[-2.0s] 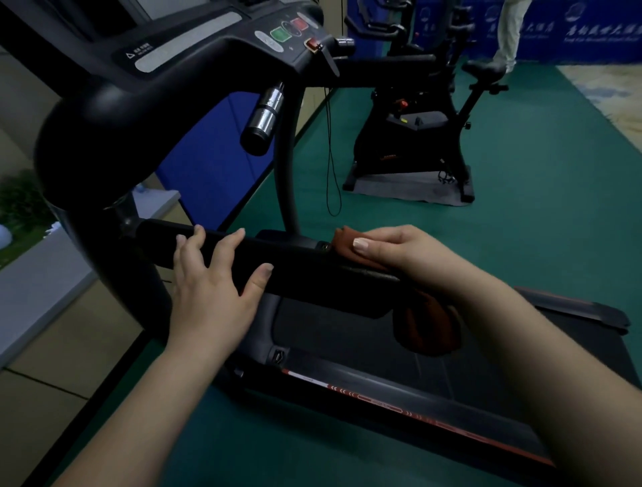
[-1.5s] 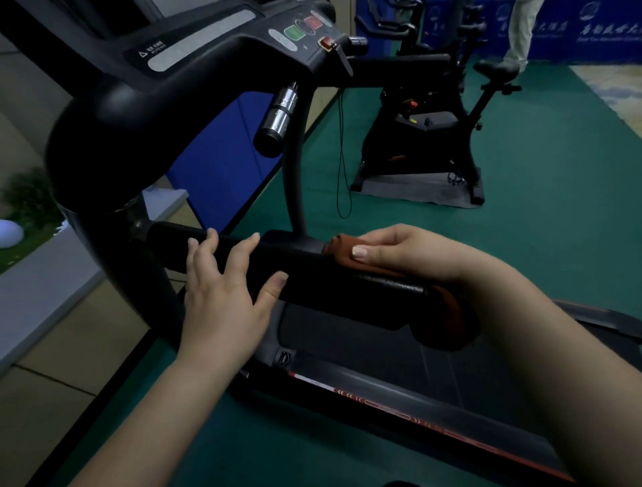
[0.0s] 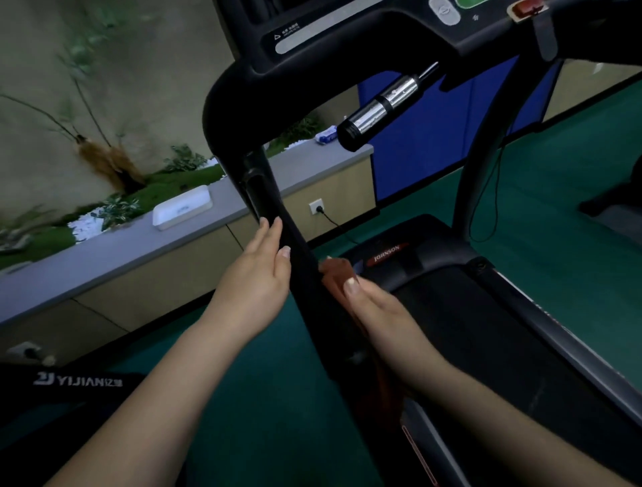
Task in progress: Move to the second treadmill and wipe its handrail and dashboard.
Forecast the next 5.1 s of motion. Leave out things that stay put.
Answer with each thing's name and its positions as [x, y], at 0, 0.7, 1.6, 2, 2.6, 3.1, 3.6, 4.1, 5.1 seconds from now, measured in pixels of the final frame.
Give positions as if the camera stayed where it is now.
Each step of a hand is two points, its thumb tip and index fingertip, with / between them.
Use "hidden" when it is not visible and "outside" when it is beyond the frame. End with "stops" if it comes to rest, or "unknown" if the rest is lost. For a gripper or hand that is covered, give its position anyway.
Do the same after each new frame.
reddish-brown cleaning cloth: [356, 321] [312, 253] [299, 234] [306, 243] [291, 222] [289, 215] [291, 220] [291, 221] [298, 234]
left hand: [286, 246]/[282, 212] [290, 246]/[280, 214] [288, 227]/[275, 197] [284, 222]/[272, 192] [286, 207]/[276, 182] [287, 209]/[278, 181] [286, 210]/[280, 182] [289, 210]/[280, 181] [282, 210]/[273, 188]
right hand: [342, 278]/[320, 270] [298, 213]/[282, 212] [289, 192]/[274, 199] [288, 200]/[273, 199] [280, 180]/[267, 186] [277, 172]/[263, 184] [281, 188]/[266, 190] [277, 180]/[265, 183] [286, 194]/[271, 199]

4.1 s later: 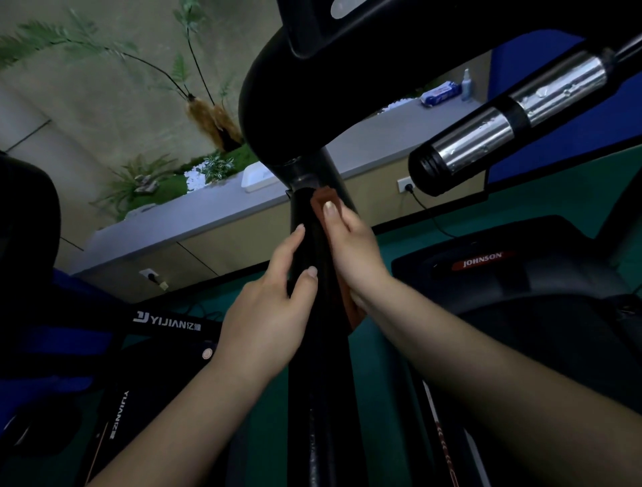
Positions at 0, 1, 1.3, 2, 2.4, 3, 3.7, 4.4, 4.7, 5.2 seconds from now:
reddish-brown cleaning cloth: [336, 256] [340, 278] [342, 301] outside [357, 485] outside outside outside outside [210, 477]
left hand: [315, 270]/[314, 220] [311, 263]/[307, 225] [295, 262]/[302, 223] [294, 390]/[299, 322] [289, 423]/[293, 348] [279, 440]/[292, 372] [289, 456]/[295, 372] outside/[279, 422] outside/[109, 452] [182, 387]/[197, 362]
right hand: [323, 203]/[312, 199] [331, 225]/[314, 224] [328, 247]/[316, 229] [333, 427]/[319, 366] [330, 425]/[317, 366] outside outside/[360, 453] outside/[355, 445] outside [269, 358]/[263, 312]

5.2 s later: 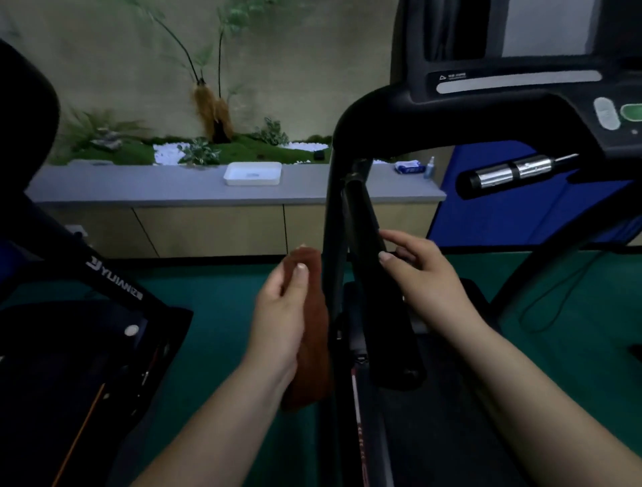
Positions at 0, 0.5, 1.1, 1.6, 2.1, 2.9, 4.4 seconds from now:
reddish-brown cleaning cloth: [309, 326] [351, 271] [347, 240] [346, 222] [345, 215] [345, 212] [361, 261]
left hand: [306, 262]/[315, 251] [350, 236]/[345, 218] [346, 230]/[346, 220] [341, 207]/[341, 204] [343, 214]/[343, 203] [339, 202]/[342, 198] [357, 259]/[365, 235]
right hand: [376, 253]/[372, 229] [365, 244]/[359, 221] [362, 211]/[356, 195] [361, 204]/[356, 189] [361, 205]/[357, 186] [362, 205]/[356, 187] [384, 236]/[373, 220]

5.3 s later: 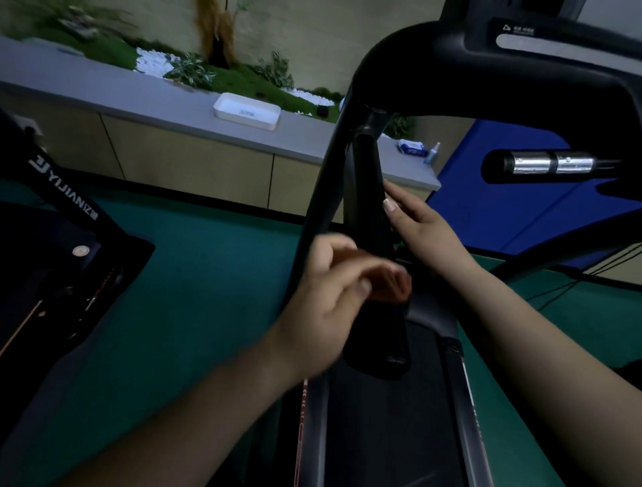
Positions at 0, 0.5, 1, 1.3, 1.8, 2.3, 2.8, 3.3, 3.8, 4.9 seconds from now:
reddish-brown cleaning cloth: [376, 284] [376, 306] [347, 311] [355, 379] [342, 253] [331, 237] [456, 182] [507, 238] [577, 181] [533, 159]
left hand: [366, 275]/[392, 261] [366, 294]/[386, 283] [342, 270]/[356, 263] [348, 339]/[363, 302] [348, 218]/[356, 210] [343, 196]/[366, 159] [478, 136]/[501, 127] [483, 169]/[500, 138] [500, 178]/[507, 149] [499, 178]/[509, 150]
right hand: [386, 202]/[383, 179] [378, 208]/[381, 185] [379, 208]/[380, 185] [380, 207]/[379, 182] [385, 207]/[383, 184] [407, 189]/[406, 162] [506, 137]/[484, 116] [569, 201]/[589, 179] [608, 157]/outside [541, 155]/[554, 131]

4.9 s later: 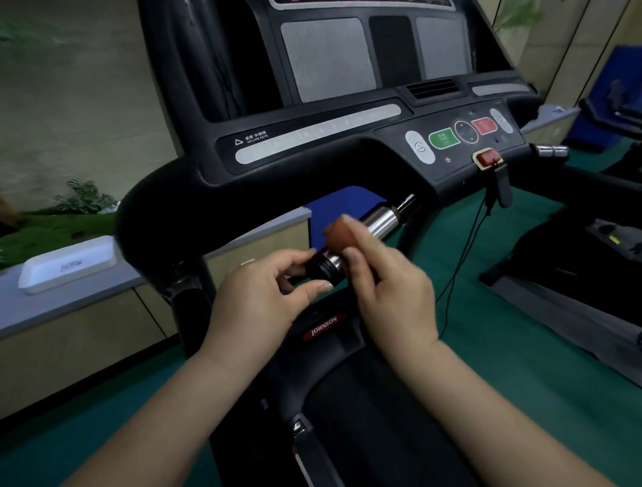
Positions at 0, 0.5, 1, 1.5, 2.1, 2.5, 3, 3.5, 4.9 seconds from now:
reddish-brown cleaning cloth: [346, 251] [376, 233] [357, 239] [373, 232] [402, 243] [398, 215] [344, 229] [310, 251] [327, 235]
left hand: [331, 286]/[321, 249] [331, 286]/[321, 247] [330, 285]/[322, 242] [334, 287]/[323, 238] [334, 289]/[323, 238] [337, 287]/[326, 242] [337, 286]/[321, 243] [330, 284]/[317, 259] [338, 282]/[337, 255]
right hand: [348, 249]/[345, 213] [381, 228]/[387, 193] [357, 245]/[359, 207] [366, 236]/[370, 199] [408, 208]/[409, 180] [409, 179]/[409, 127] [346, 209]/[333, 202] [325, 228]/[309, 236] [356, 211]/[336, 218]

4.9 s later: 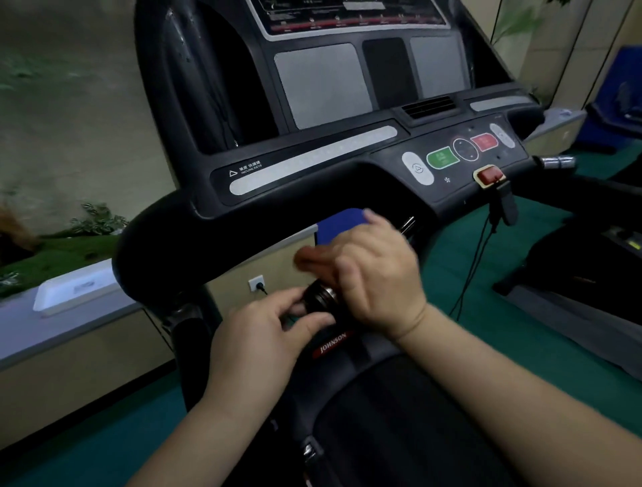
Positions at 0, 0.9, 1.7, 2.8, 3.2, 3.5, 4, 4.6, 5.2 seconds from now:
reddish-brown cleaning cloth: [323, 264] [341, 247] [320, 263] [133, 325] [60, 248] [92, 130] [148, 57] [168, 10] outside
left hand: [335, 314]/[332, 286] [335, 317]/[335, 294] [330, 314]/[329, 300] [91, 238]/[115, 212] [43, 164]/[56, 167] [114, 97]/[83, 58] [158, 68]/[171, 45] [181, 10]/outside outside
right hand: [350, 240]/[333, 245] [365, 225]/[335, 236] [327, 259]/[316, 247] [101, 279]/[107, 251] [222, 178]/[224, 150] [236, 133]/[256, 91] [229, 114]/[250, 52] [235, 107]/[252, 56] [256, 103]/[258, 74]

